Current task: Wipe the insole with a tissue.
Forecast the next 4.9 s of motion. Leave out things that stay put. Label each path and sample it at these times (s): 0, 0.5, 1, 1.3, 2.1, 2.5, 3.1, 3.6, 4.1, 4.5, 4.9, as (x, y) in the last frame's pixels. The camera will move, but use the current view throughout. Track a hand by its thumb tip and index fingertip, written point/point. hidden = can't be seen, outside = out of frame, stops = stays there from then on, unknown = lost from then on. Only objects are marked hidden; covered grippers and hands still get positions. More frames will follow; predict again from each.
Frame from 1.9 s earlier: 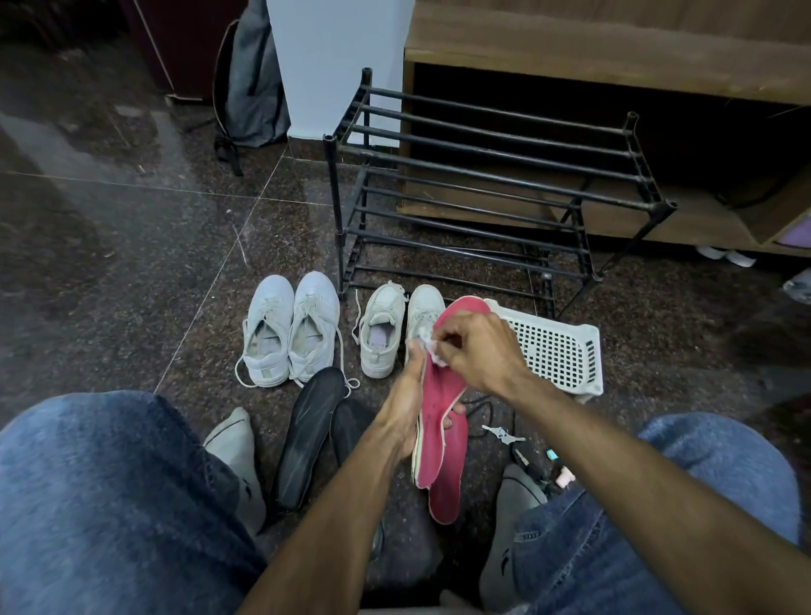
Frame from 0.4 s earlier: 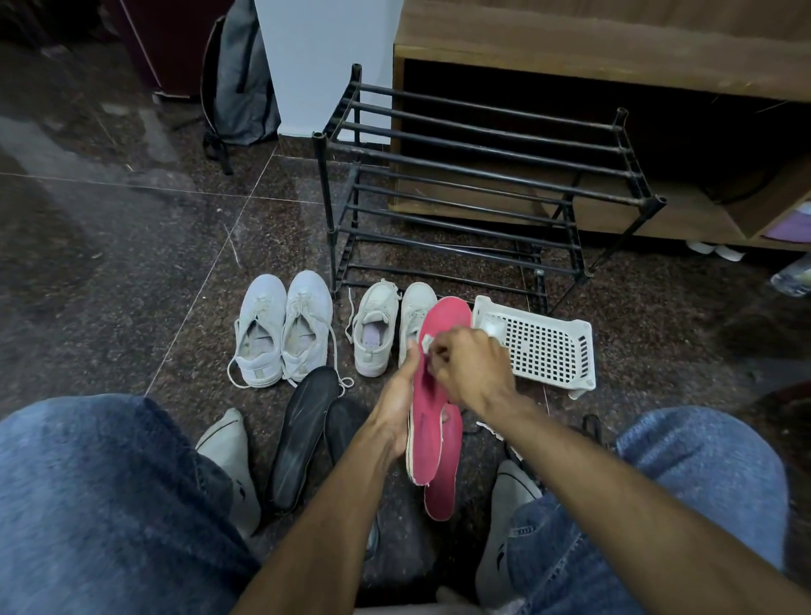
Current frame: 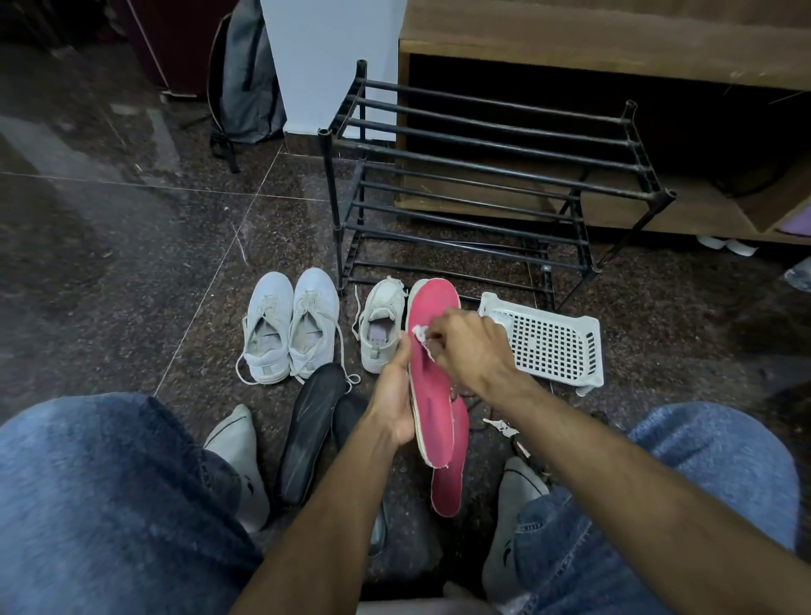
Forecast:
pink insole: (432, 374) (410, 335) (403, 338) (387, 347) (397, 454) (402, 477) stops
pink insole: (451, 467) (451, 467) (451, 467) (451, 467) (451, 467) (451, 467) (405, 393) (418, 379) (436, 393) (438, 400) (433, 389)
white tissue: (422, 337) (409, 352) (404, 363) (422, 431) (454, 458) (450, 454) (418, 400) (408, 382) (432, 364) (438, 377) (442, 362)
left hand: (408, 332)/(452, 344) (397, 322)/(439, 332) (386, 333)/(431, 341) (372, 343)/(404, 357) (398, 446)/(402, 430) (393, 452)/(397, 446) (392, 357)/(432, 371) (408, 354)/(449, 364) (432, 360)/(466, 374) (436, 357)/(471, 380) (427, 355)/(462, 371)
right hand: (434, 336)/(430, 338) (418, 353)/(410, 350) (413, 365)/(405, 362) (425, 428)/(413, 426) (456, 446)/(459, 453) (456, 440)/(457, 454) (422, 404)/(413, 397) (418, 378)/(412, 376) (440, 362)/(434, 361) (439, 368)/(432, 369) (463, 344)/(461, 344)

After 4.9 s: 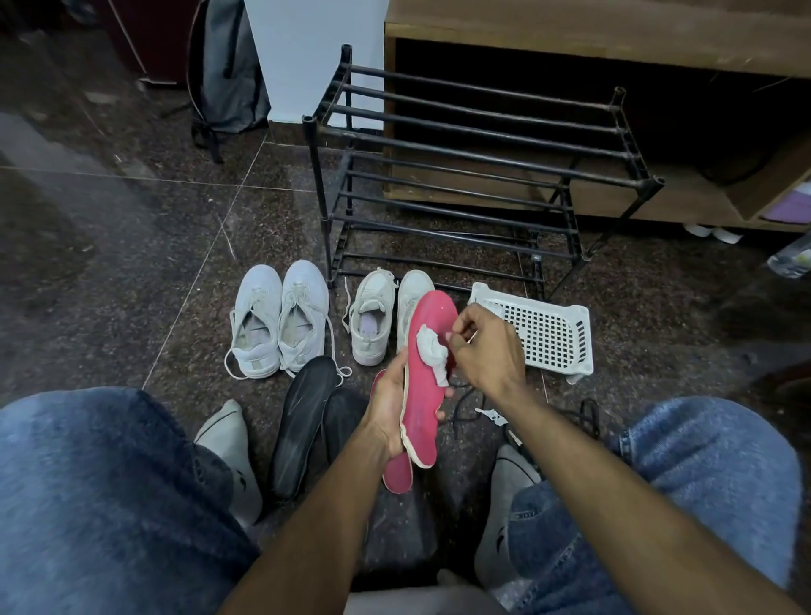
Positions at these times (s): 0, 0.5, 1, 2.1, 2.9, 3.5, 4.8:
pink insole: (424, 380) (421, 370) (424, 374) (434, 388) (426, 417) (424, 415) (425, 403)
white tissue: (433, 353) (417, 379) (421, 362) (441, 348) (432, 342) (437, 339) (434, 348)
left hand: (418, 346)/(453, 362) (408, 339)/(446, 349) (420, 340)/(453, 357) (437, 352)/(465, 377) (428, 338)/(469, 349) (416, 338)/(462, 357) (416, 331)/(459, 346)
right hand: (454, 335)/(452, 334) (412, 368)/(408, 359) (419, 352)/(414, 348) (437, 334)/(434, 334) (430, 331)/(427, 333) (439, 318)/(435, 314) (436, 329)/(433, 328)

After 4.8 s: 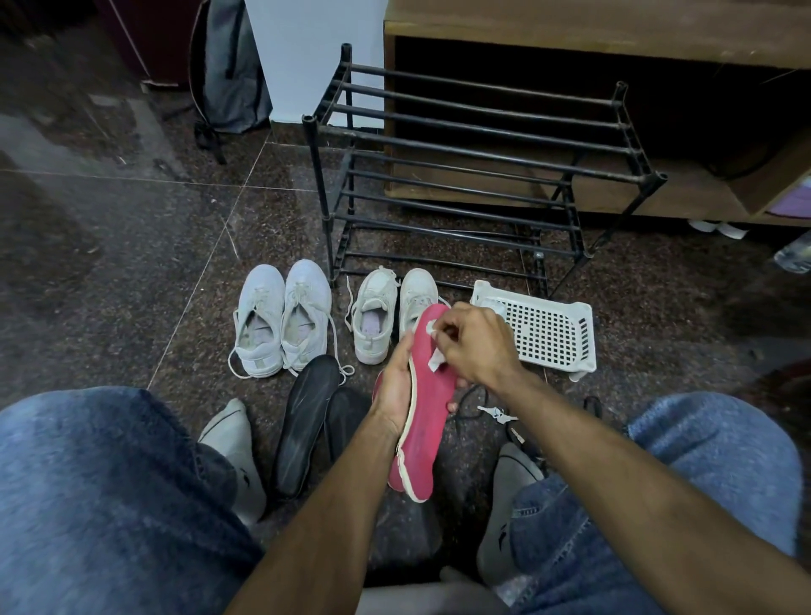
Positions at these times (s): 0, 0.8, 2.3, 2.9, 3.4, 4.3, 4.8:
pink insole: (427, 401) (431, 411) (429, 391) (433, 385) (445, 387) (431, 394) (429, 390)
white tissue: (435, 346) (447, 331) (437, 342) (438, 342) (435, 336) (436, 348) (439, 350)
left hand: (417, 329)/(460, 344) (429, 339)/(472, 359) (417, 322)/(460, 336) (417, 318)/(456, 331) (415, 330)/(451, 337) (410, 333)/(441, 344) (407, 330)/(442, 342)
right hand: (437, 327)/(434, 326) (452, 311)/(451, 310) (446, 324)/(443, 325) (444, 325)/(439, 325) (439, 321)/(438, 324) (439, 330)/(437, 331) (439, 331)/(437, 332)

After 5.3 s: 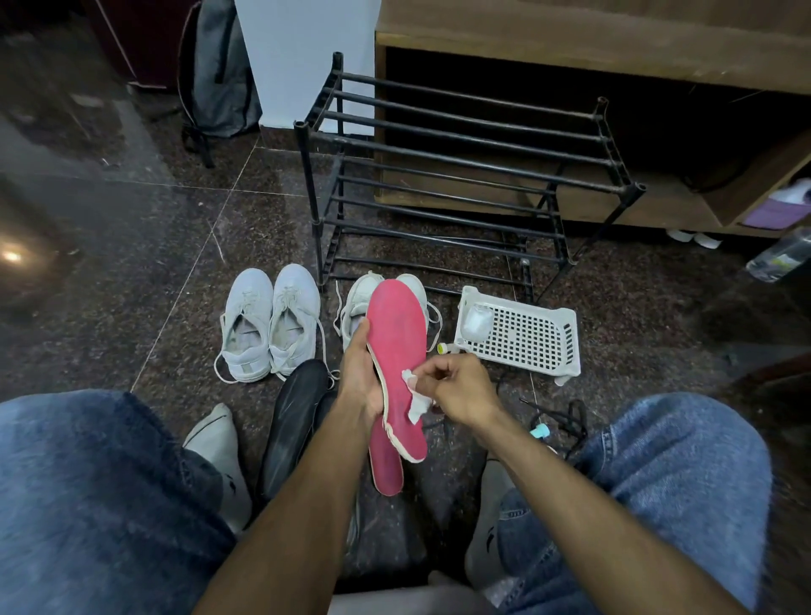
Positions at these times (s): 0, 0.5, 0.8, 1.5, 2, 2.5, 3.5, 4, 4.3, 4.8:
pink insole: (398, 368) (402, 351) (401, 357) (413, 346) (411, 341) (402, 340) (400, 352) (412, 356) (414, 350) (405, 357)
white tissue: (416, 396) (412, 376) (393, 422) (402, 375) (401, 387) (401, 406) (399, 425) (411, 427) (408, 368) (413, 371)
left hand: (372, 318)/(405, 326) (394, 342)/(433, 346) (388, 339)/(432, 353) (401, 341)/(437, 346) (394, 338)/(434, 347) (385, 333)/(426, 345) (384, 343)/(419, 352) (393, 350)/(428, 358) (401, 352)/(432, 355) (392, 351)/(422, 355)
right hand: (408, 380)/(409, 380) (409, 361)/(407, 357) (392, 410)/(383, 412) (407, 358)/(403, 362) (403, 369)/(399, 370) (406, 390)/(396, 394) (401, 412)/(391, 416) (412, 413)/(401, 419) (414, 356)/(410, 358) (410, 357)/(407, 362)

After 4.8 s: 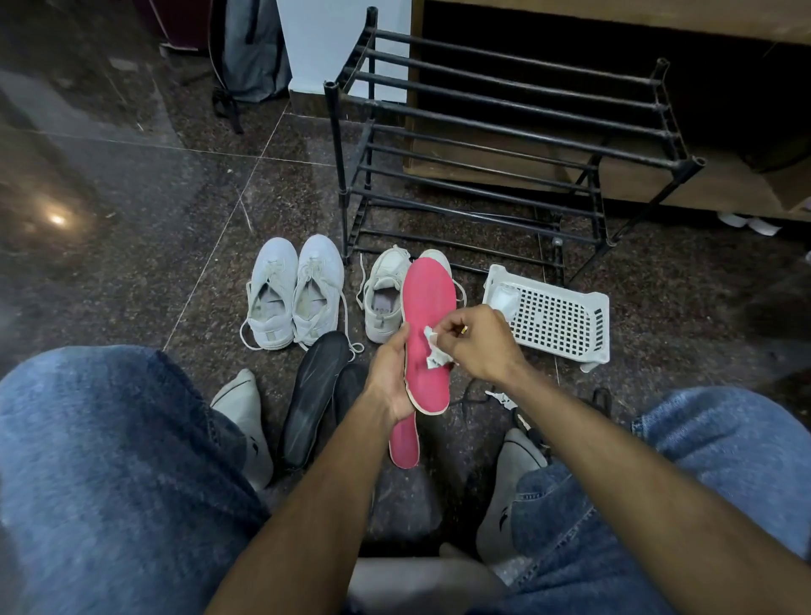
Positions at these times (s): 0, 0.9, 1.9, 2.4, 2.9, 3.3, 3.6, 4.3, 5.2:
pink insole: (427, 334) (420, 327) (421, 340) (430, 346) (426, 414) (446, 437) stops
dark grey insole: (350, 396) (350, 396) (350, 396) (350, 396) (350, 396) (350, 396) (361, 391) (393, 351) (419, 376)
white tissue: (436, 349) (405, 374) (413, 399) (415, 398) (435, 402) (446, 406) (441, 410) (403, 349) (410, 364)
left hand: (415, 327)/(445, 332) (401, 326)/(432, 338) (406, 337)/(438, 341) (413, 355)/(440, 354) (419, 428)/(427, 414) (352, 437)/(351, 435) (356, 434)/(338, 437) (383, 365)/(397, 357) (399, 326)/(428, 323)
right hand: (433, 334)/(430, 338) (415, 377)/(409, 387) (414, 398)/(413, 408) (420, 394)/(411, 397) (435, 407)/(437, 407) (445, 405)/(445, 403) (441, 409)/(440, 407) (406, 351)/(405, 346) (419, 363)/(411, 361)

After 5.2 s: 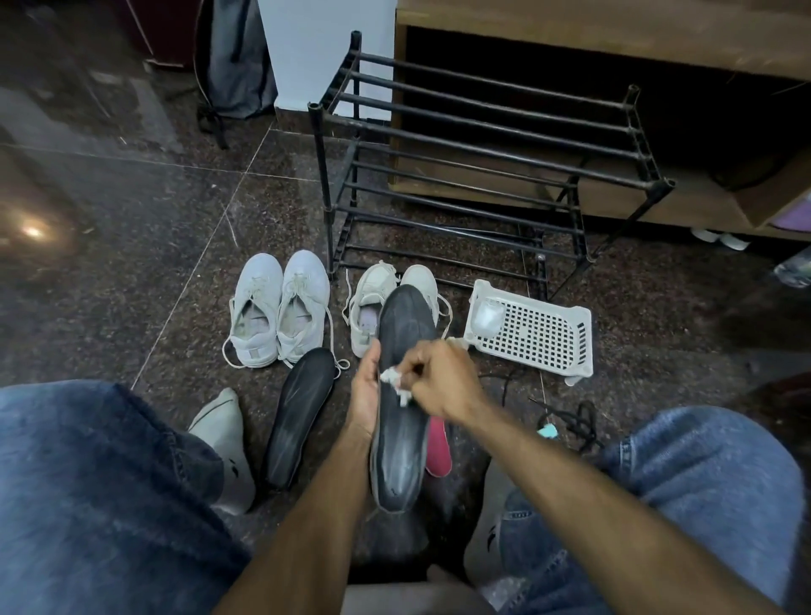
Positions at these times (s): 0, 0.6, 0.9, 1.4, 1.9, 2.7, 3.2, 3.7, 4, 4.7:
dark grey insole: (402, 401) (398, 388) (395, 385) (380, 362) (392, 381) (373, 347) (375, 338) (387, 326) (371, 321) (400, 351)
white tissue: (395, 383) (387, 398) (385, 382) (377, 404) (400, 384) (388, 394) (380, 423) (390, 381) (388, 412) (392, 370)
left hand: (384, 345)/(412, 342) (376, 346)/(399, 333) (366, 336)/(400, 332) (348, 316)/(396, 318) (378, 333)/(420, 349) (363, 333)/(418, 345) (358, 337)/(413, 338) (368, 334)/(423, 337) (356, 330)/(406, 330) (388, 346)/(429, 346)
right hand: (404, 382)/(396, 380) (401, 389)/(385, 390) (403, 375)/(387, 375) (387, 396)/(376, 395) (394, 381)/(394, 378) (391, 397)/(386, 379) (387, 416)/(379, 411) (405, 384)/(397, 378) (399, 409)/(390, 405) (402, 367)/(394, 364)

